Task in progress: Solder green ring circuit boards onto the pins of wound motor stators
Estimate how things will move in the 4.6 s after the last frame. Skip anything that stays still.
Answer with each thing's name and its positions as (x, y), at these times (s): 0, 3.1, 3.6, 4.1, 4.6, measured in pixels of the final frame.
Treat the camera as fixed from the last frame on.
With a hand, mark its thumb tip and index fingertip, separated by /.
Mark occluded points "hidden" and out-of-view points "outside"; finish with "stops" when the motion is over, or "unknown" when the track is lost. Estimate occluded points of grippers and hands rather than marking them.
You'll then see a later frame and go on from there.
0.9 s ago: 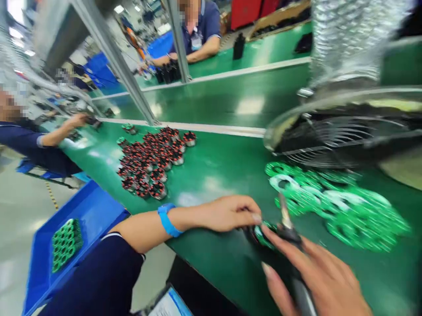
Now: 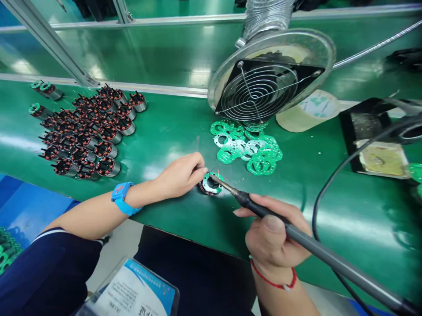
soldering iron: (297, 235) hidden (269, 210) (271, 210) (247, 201)
wound stator with green ring board: (211, 183) (216, 167) (219, 180) (227, 190) (219, 188)
left hand: (203, 170)/(198, 173) (227, 191)/(216, 172) (219, 198)/(222, 167) (209, 187)/(243, 190) (207, 188)/(236, 177)

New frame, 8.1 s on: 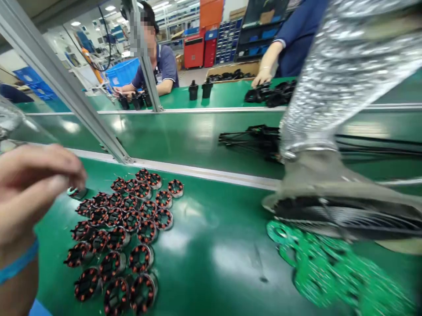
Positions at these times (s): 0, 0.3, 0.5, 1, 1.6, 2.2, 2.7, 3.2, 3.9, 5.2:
wound motor stator: (143, 292) (143, 292) (143, 292) (143, 292) (137, 294) outside outside outside outside outside

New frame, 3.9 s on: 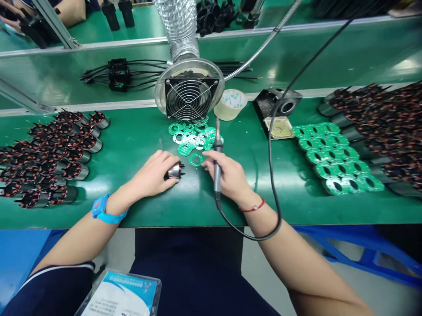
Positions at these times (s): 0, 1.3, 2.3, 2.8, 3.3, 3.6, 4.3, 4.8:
soldering iron: (218, 169) (249, 175) (236, 188) (240, 183) (224, 177) (227, 175) (215, 177) (206, 172)
wound motor stator: (175, 171) (185, 162) (185, 162) (185, 161) (181, 166) (185, 175) (191, 180) (191, 176)
green ring circuit board: (196, 159) (196, 159) (196, 159) (196, 159) (199, 168) (195, 164) (199, 176) (192, 170)
left hand: (177, 178)/(181, 164) (179, 165)/(191, 154) (179, 164)/(191, 154) (177, 165)/(191, 155) (188, 177)/(183, 159) (185, 184)/(189, 166) (176, 181)/(184, 177) (184, 178)/(191, 169)
right hand: (207, 164)/(200, 155) (222, 167)/(218, 166) (214, 178)/(212, 175) (220, 172)/(219, 164) (205, 170)/(209, 156) (202, 166)/(211, 152) (198, 185)/(197, 163) (196, 177)/(185, 157)

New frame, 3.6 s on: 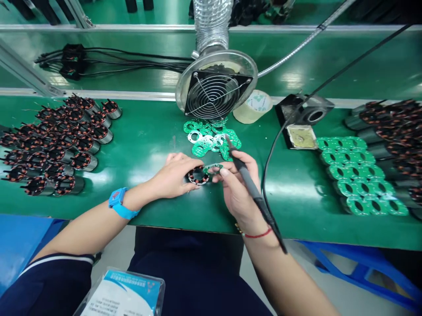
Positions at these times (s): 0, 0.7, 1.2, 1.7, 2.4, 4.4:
soldering iron: (249, 183) (233, 183) (225, 177) (228, 187) (236, 191) (261, 191)
wound motor stator: (197, 176) (203, 182) (203, 178) (205, 176) (209, 179) (197, 174)
green ring circuit board: (214, 167) (215, 180) (210, 173) (210, 176) (210, 177) (199, 171)
left hand: (197, 186)/(203, 167) (187, 181)/(196, 178) (197, 180)/(205, 171) (206, 184)/(209, 170) (211, 184)/(218, 170) (192, 162)/(189, 164)
right hand: (221, 170)/(232, 156) (213, 189)/(213, 165) (212, 181)/(203, 158) (210, 188)/(216, 166) (216, 185)/(226, 169) (237, 184)/(225, 173)

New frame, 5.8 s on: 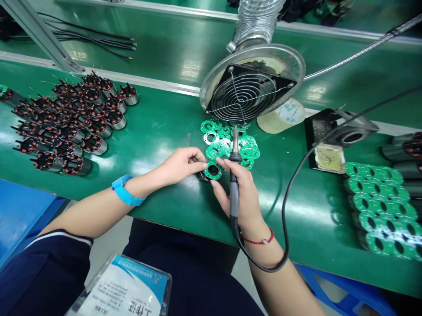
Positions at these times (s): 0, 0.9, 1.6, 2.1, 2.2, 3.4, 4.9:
soldering iron: (234, 183) (234, 183) (279, 209) (279, 213) (280, 215) (234, 180) (227, 182)
left hand: (208, 167)/(203, 167) (208, 166)/(205, 168) (200, 164)/(199, 166) (200, 165)/(199, 166) (200, 164)/(198, 165) (202, 167)/(203, 170) (201, 158)/(198, 164)
right hand: (212, 182)/(220, 160) (214, 180)/(220, 160) (256, 195)/(243, 182) (250, 197)/(235, 185) (247, 198)/(236, 186) (209, 180)/(224, 156) (204, 177)/(216, 155)

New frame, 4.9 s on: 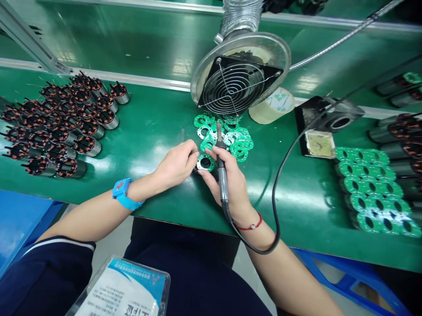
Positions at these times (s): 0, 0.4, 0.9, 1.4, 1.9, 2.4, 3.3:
soldering iron: (222, 174) (240, 177) (270, 196) (260, 206) (234, 174) (229, 176) (225, 170)
left hand: (195, 153)/(193, 158) (194, 154)/(193, 159) (194, 155)/(193, 159) (194, 154)/(193, 159) (194, 154)/(193, 158) (204, 174)/(206, 155) (204, 171)/(211, 148)
right hand: (199, 171)/(210, 148) (222, 166)/(228, 144) (242, 182)/(234, 172) (231, 190)/(225, 178) (214, 168)/(222, 149) (212, 167)/(216, 154) (205, 168)/(212, 148)

